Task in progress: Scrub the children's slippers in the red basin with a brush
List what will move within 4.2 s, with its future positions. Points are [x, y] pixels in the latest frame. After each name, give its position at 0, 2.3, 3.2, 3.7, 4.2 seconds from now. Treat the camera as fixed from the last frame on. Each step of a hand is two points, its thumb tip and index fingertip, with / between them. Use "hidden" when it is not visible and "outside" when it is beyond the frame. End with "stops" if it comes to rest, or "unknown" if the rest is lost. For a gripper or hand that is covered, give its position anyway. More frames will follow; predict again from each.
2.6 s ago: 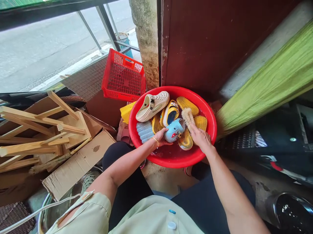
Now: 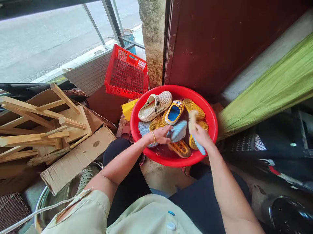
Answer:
scrub brush with blue handle: [195, 129] [195, 126] [192, 111] [184, 110] [183, 141]
light blue slipper with bear face: [178, 131] [172, 122] [201, 135] stops
yellow slipper with green dinosaur: [200, 133] [200, 133] [175, 117] [175, 125] [175, 125]
left hand: [172, 142]/[174, 132] [173, 137]/[177, 132] [180, 129]/[173, 109] [175, 136]/[178, 118] [167, 129]/[172, 119]
right hand: [191, 129]/[191, 124] [189, 132]/[190, 130] [184, 128]/[190, 116] [185, 126]/[184, 114] [177, 139]/[174, 134]

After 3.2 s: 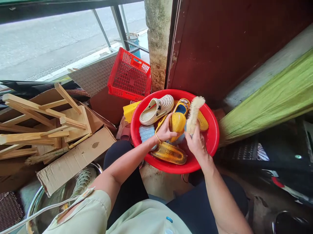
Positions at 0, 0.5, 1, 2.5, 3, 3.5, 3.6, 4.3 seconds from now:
scrub brush with blue handle: [194, 117] [186, 116] [183, 146] [199, 134] [199, 129] [198, 126] [194, 124] [189, 133]
yellow slipper with green dinosaur: [178, 124] [176, 131] [172, 129] [176, 126] [180, 128] [183, 131] [180, 133] [178, 142]
left hand: [181, 135]/[174, 113] [176, 141]/[180, 123] [168, 133]/[174, 124] [181, 135]/[187, 128] unknown
right hand: [185, 134]/[192, 121] [186, 132]/[186, 120] [178, 144]/[175, 139] [196, 138]/[198, 134] [200, 138]/[200, 133] [197, 134]/[198, 127] [194, 135]/[195, 127] [190, 146]/[192, 136]

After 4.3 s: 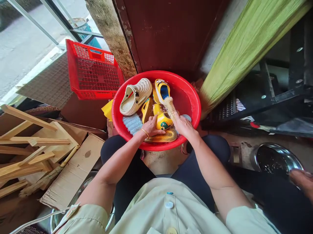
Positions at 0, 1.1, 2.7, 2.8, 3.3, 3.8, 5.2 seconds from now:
scrub brush with blue handle: [171, 109] [175, 106] [180, 101] [183, 102] [179, 107] [175, 111] [174, 108]
yellow slipper with blue insole: [162, 91] [162, 91] [165, 87] [167, 88] [175, 93] [173, 96] [173, 96]
yellow slipper with green dinosaur: [163, 121] [164, 118] [178, 111] stops
left hand: [164, 131]/[158, 116] [164, 124]/[156, 112] [170, 94]/[160, 94] unknown
right hand: [175, 120]/[175, 112] [173, 118]/[175, 109] [182, 114]/[182, 105] [183, 113]/[184, 104] [179, 117]/[180, 108] [175, 121]/[174, 117] [176, 120]/[175, 110]

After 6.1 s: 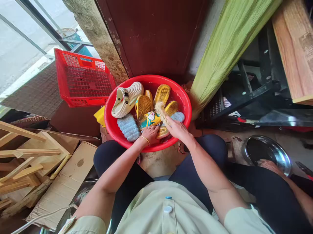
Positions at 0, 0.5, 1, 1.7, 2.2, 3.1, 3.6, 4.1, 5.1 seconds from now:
scrub brush with blue handle: [163, 115] [147, 118] [158, 110] [177, 104] [177, 107] [154, 114] [158, 113] [166, 110] [162, 111]
light blue slipper with red cartoon: [129, 127] [129, 127] [129, 127] [129, 127] [129, 127] [134, 136] [137, 132] [137, 137] [135, 128]
cream clog: [127, 99] [127, 99] [127, 99] [127, 99] [127, 99] [127, 99] [127, 99] [129, 106] [124, 107]
yellow slipper with white strap: [163, 131] [148, 128] [143, 122] [161, 112] [159, 117] stops
yellow slipper with teal insole: [149, 121] hidden hidden [152, 133] stops
left hand: [158, 142]/[159, 128] [150, 126]/[152, 122] [143, 125]/[145, 121] [163, 111]/[159, 107] [156, 112]/[155, 107] [139, 124]/[140, 115] [146, 123]/[143, 118] [138, 123]/[133, 117] [134, 129]/[136, 123]
right hand: [168, 125]/[166, 116] [160, 128]/[156, 117] [165, 123]/[164, 112] [175, 114]/[176, 106] [176, 117]/[177, 108] [164, 125]/[162, 114] [164, 121]/[162, 112] [168, 118]/[169, 108] [167, 121]/[167, 114]

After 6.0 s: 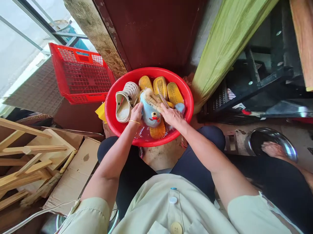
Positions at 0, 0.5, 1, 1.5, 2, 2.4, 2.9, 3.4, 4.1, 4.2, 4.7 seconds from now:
scrub brush with blue handle: [156, 102] [160, 104] [149, 116] [176, 100] [163, 107] [158, 108] [176, 94] [176, 90] [162, 98] [156, 109] [164, 97]
light blue slipper with bear face: [179, 109] [179, 109] [179, 109] [179, 109] [179, 109] [179, 109] [172, 123] [161, 118] [143, 110] [144, 110] [139, 103]
light blue slipper with red cartoon: [151, 110] [151, 111] [144, 106] [144, 117] [146, 112] [144, 113] [140, 121] stops
left hand: [143, 102]/[145, 103] [144, 106]/[144, 105] [139, 103]/[143, 106] [144, 108]/[145, 105] [153, 125]/[149, 115] [150, 124]/[147, 115] [176, 119]/[175, 114] unknown
right hand: [162, 114]/[161, 104] [164, 115]/[164, 106] [163, 121]/[158, 111] [174, 108]/[179, 99] [165, 117]/[168, 109] [160, 117]/[162, 110] [172, 106]/[175, 102] [175, 106]/[177, 99] [165, 114]/[166, 103] [163, 120]/[161, 111] [166, 109]/[166, 104]

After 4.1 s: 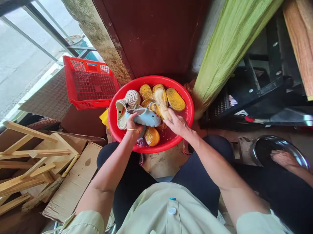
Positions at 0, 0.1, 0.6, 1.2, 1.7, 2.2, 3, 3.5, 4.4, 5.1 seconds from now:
scrub brush with blue handle: [163, 105] [157, 116] [165, 104] [159, 126] [157, 114] [165, 106] [174, 106] [163, 116] [164, 112] [171, 106]
light blue slipper with bear face: [144, 117] [145, 117] [140, 110] [150, 127] [148, 123] [146, 119] [152, 111] [155, 114] [144, 103] [154, 112]
left hand: [138, 112]/[142, 111] [136, 111]/[142, 111] [141, 109]/[144, 106] [150, 129]/[146, 124] [147, 132]/[147, 121] [143, 126]/[143, 117] [149, 123]/[149, 110] [156, 123]/[153, 114] [143, 116]/[144, 106] [151, 114]/[153, 113]
right hand: [165, 121]/[166, 110] [164, 127]/[162, 118] [166, 116]/[167, 111] [161, 132]/[160, 133] [162, 124]/[161, 117] [168, 117]/[167, 110] [172, 114]/[175, 108] [164, 125]/[164, 117] [162, 115]/[162, 111] [170, 113]/[170, 107]

